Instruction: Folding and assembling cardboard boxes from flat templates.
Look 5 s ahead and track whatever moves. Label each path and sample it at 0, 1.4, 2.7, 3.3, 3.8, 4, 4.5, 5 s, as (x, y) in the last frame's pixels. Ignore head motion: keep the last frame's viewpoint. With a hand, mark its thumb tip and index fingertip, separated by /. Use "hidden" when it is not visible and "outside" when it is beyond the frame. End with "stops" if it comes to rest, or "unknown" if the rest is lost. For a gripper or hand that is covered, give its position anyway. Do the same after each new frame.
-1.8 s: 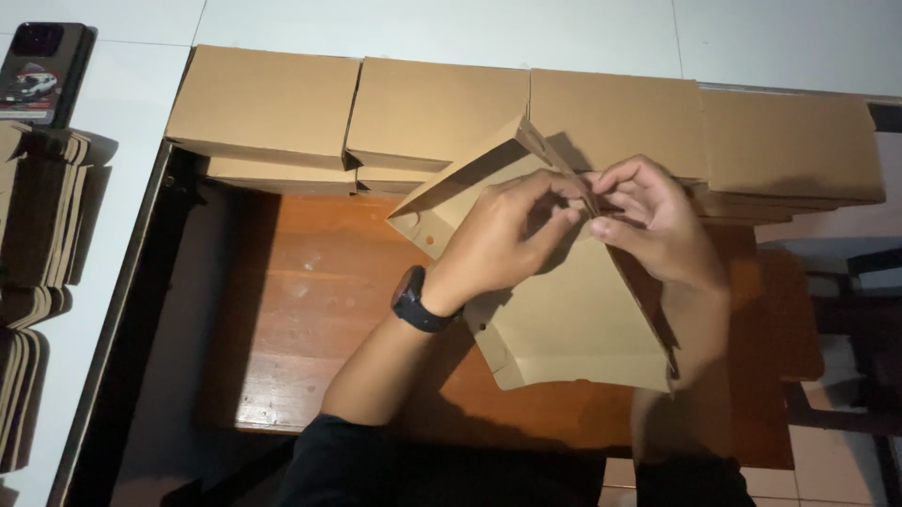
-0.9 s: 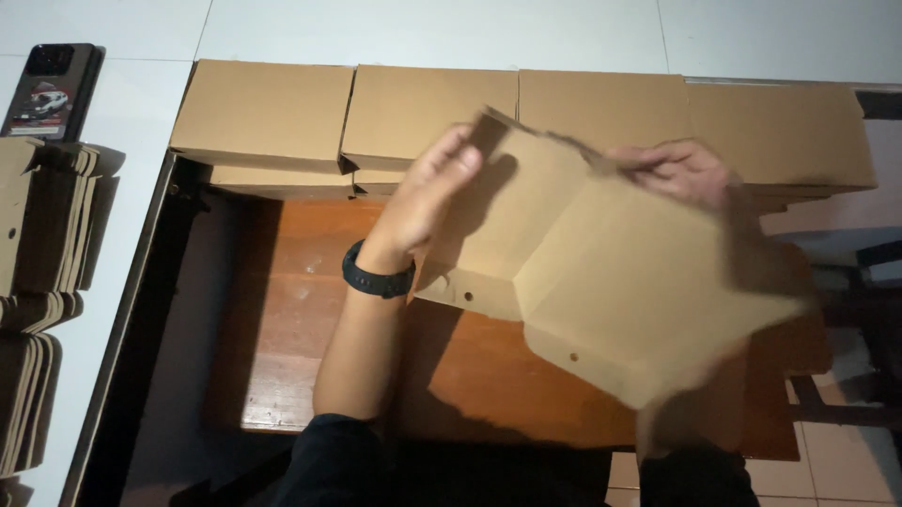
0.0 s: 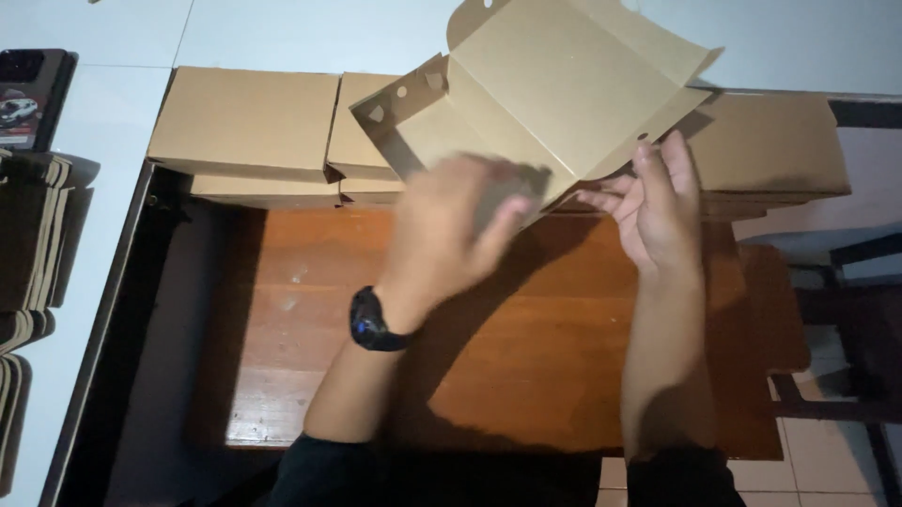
brown cardboard box with hinged lid: (521, 120) (496, 124) (512, 131) (509, 129) (505, 155) (487, 183) (482, 227) (476, 228)
left hand: (516, 202)/(500, 175) (568, 162)/(560, 161) (566, 191)/(575, 178) (572, 199)/(577, 183) (400, 122)/(379, 102) (391, 146)/(383, 135) (397, 166)/(380, 133) (368, 181)/(401, 154)
right hand: (645, 153)/(647, 134) (562, 192)/(567, 163) (587, 182)/(594, 166) (584, 181)/(607, 156) (582, 205)/(604, 155) (577, 224)/(593, 176) (588, 202)/(606, 135) (589, 215)/(586, 157)

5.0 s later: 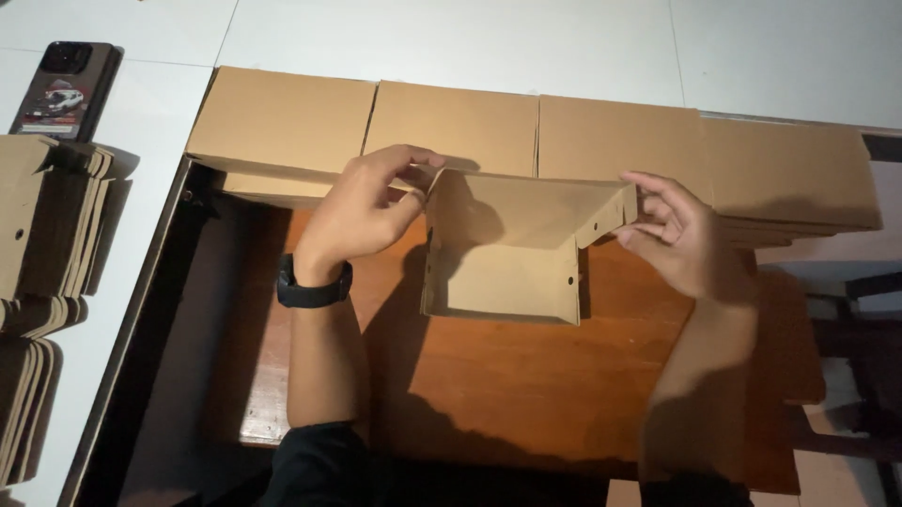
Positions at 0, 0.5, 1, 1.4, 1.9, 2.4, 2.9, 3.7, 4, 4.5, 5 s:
brown cardboard box with hinged lid: (510, 242) (514, 243) (510, 251) (506, 258) (497, 256) (496, 257) (496, 255) (527, 263) (610, 291) (626, 281) (598, 275)
left hand: (409, 190)/(443, 166) (441, 186)/(449, 165) (424, 201)/(444, 164) (593, 270)/(581, 250) (576, 225)/(564, 214) (589, 230)/(569, 219) (583, 231)/(563, 220) (583, 270)/(592, 237) (517, 281)/(505, 224) (560, 260)/(534, 225) (545, 247)/(537, 216)
right hand: (622, 236)/(622, 178) (624, 215)/(624, 184) (605, 225)/(616, 186) (588, 236)/(613, 190) (601, 220)/(628, 190) (609, 215)/(627, 190) (596, 224)/(618, 201) (624, 224)/(642, 207) (708, 200)/(721, 190) (725, 218)/(776, 192) (559, 274)/(564, 267)

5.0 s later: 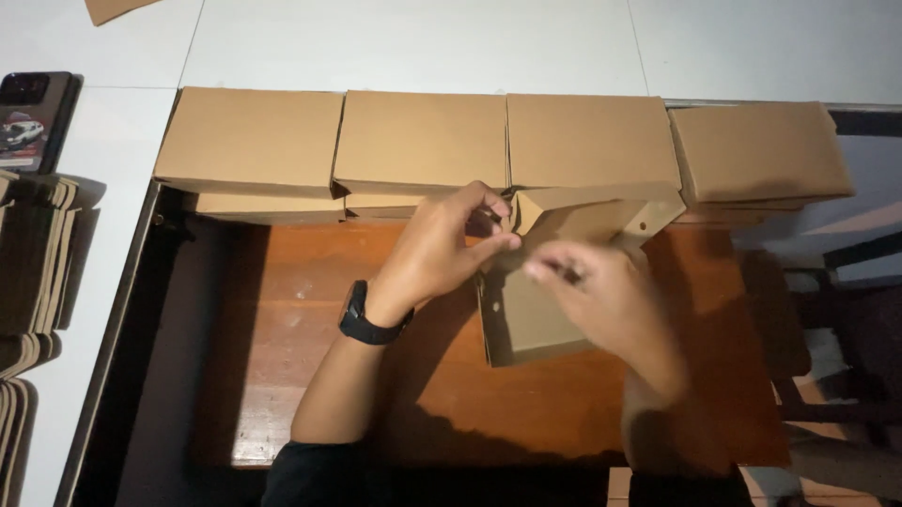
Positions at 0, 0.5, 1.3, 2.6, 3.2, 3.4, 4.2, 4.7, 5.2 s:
brown cardboard box with hinged lid: (571, 265) (563, 264) (561, 260) (563, 255) (564, 253) (564, 252) (557, 250) (552, 259) (548, 258)
left hand: (517, 241)/(506, 212) (504, 211)/(499, 208) (507, 204)/(500, 205) (514, 205)/(503, 203) (519, 209)/(508, 209) (515, 210)/(502, 209) (494, 221)/(500, 215) (493, 226)/(505, 224) (497, 234)/(499, 224)
right hand: (534, 267)/(538, 259) (527, 221)/(532, 220) (523, 220)/(531, 217) (538, 212)/(536, 220) (544, 214)/(544, 213) (530, 216)/(530, 212) (527, 219)/(525, 207) (526, 224)/(528, 218) (522, 221)/(525, 214)

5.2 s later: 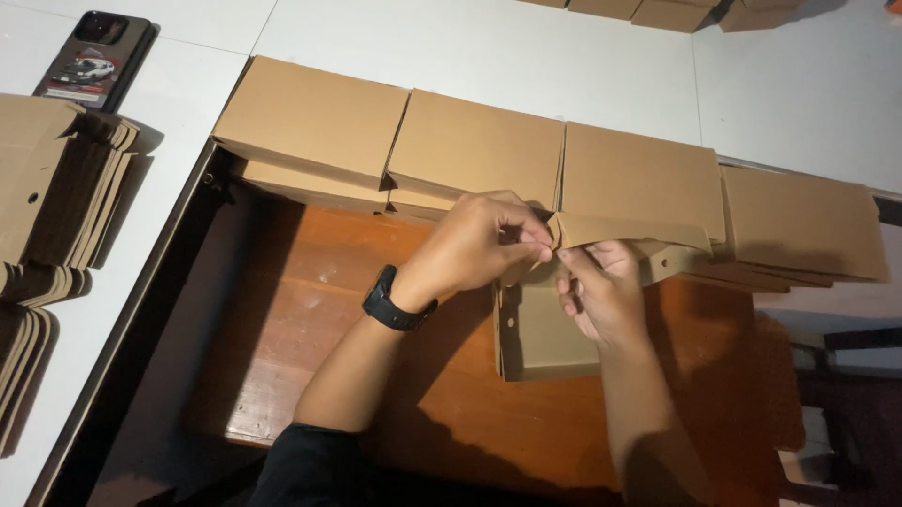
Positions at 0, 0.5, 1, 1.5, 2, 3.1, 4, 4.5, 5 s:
brown cardboard box with hinged lid: (585, 290) (593, 295) (591, 297) (563, 286) (544, 288) (541, 298) (536, 311) (532, 303) (531, 298)
left hand: (544, 257)/(548, 248) (546, 262)/(537, 228) (522, 264)/(537, 220) (491, 232)/(505, 177) (466, 275)/(454, 259) (451, 271)/(455, 266) (465, 277)/(460, 262) stops
right hand: (561, 249)/(563, 243) (563, 255)/(560, 253) (558, 290)/(550, 257) (651, 282)/(657, 268) (623, 276)/(620, 294) (602, 292)/(612, 308) (617, 314)/(608, 307) (609, 322)/(607, 301) (593, 349)/(608, 300)

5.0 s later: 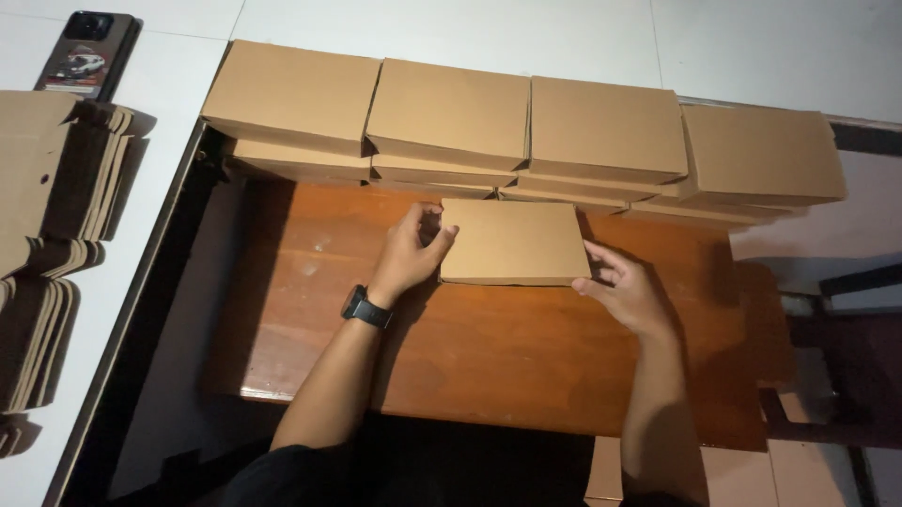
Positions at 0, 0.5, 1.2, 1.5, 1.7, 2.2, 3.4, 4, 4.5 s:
brown cardboard box with hinged lid: (512, 242) (508, 243) (396, 241) (340, 99) outside outside (328, 34) stops
flat cardboard box template: (25, 211) (25, 211) (25, 211) (25, 211) (25, 211) (25, 211) outside outside (453, 329)
left hand: (452, 232)/(440, 213) (451, 234)/(439, 209) (300, 321)/(305, 266) (325, 323)/(327, 284) (348, 327)/(352, 306) (342, 320)/(343, 313) (53, 147)/(27, 149) outside (528, 405)/(524, 394)
right hand: (575, 288)/(587, 243) (574, 284)/(585, 242) (492, 290)/(496, 244) (471, 174)/(488, 127) (412, 64)/(429, 26) (367, 43)/(372, 8) (522, 273)/(516, 268) (523, 268)/(517, 265) (562, 231)/(551, 231)

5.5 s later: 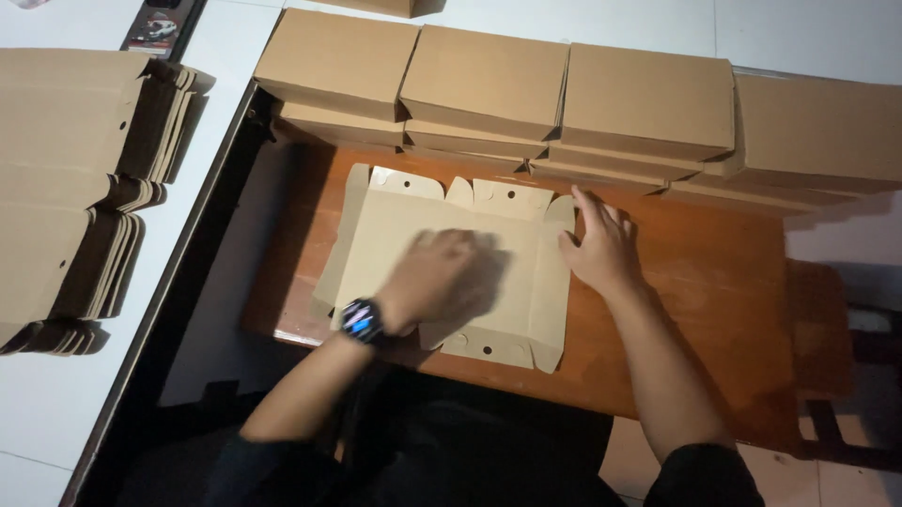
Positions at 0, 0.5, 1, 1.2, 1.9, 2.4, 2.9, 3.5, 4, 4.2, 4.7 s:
flat cardboard box template: (448, 265) (444, 271) (445, 270) (446, 270) (451, 274) (455, 275) (458, 275) (482, 284) (498, 300) (501, 297) (508, 297)
left hand: (471, 291)/(476, 252) (528, 253)/(539, 234) (531, 251)/(540, 232) (532, 251)/(538, 234) (499, 240)/(504, 198) (496, 276)/(500, 243) (493, 263)/(496, 243) (475, 277)/(471, 237) (496, 303)/(489, 257) (498, 293)/(486, 244) (503, 280)/(495, 245)
right hand: (566, 237)/(578, 188) (567, 254)/(559, 238) (583, 248)/(574, 228) (564, 255)/(557, 235) (575, 227)/(583, 216) (525, 250)/(521, 246) (525, 257)/(520, 241) (551, 242)/(559, 231) (526, 239)/(521, 225) (518, 260)/(511, 253) (523, 251)/(513, 240)

